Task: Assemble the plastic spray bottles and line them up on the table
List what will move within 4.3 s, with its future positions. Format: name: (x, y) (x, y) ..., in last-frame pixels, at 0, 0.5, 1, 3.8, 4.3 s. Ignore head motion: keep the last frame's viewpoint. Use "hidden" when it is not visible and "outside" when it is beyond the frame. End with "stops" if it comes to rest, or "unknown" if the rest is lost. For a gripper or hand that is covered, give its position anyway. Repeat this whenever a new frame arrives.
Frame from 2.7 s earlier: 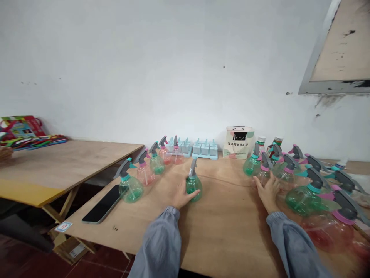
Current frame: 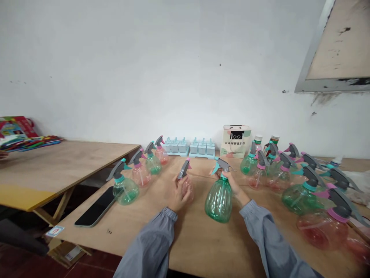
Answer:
green spray bottle with teal collar: (219, 197) (216, 196) (217, 196) (271, 193) (271, 193)
pink spray bottle with grey trigger: (185, 185) (186, 184) (185, 185) (215, 190) (217, 192)
green spray bottle with teal collar: (125, 188) (125, 188) (125, 188) hidden (184, 181)

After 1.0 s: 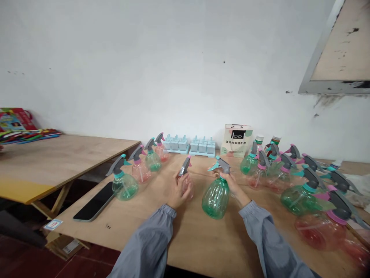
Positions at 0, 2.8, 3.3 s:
green spray bottle with teal collar: (216, 195) (271, 193) (271, 193)
pink spray bottle with grey trigger: (185, 183) (215, 189) (217, 191)
green spray bottle with teal collar: (124, 184) hidden (184, 179)

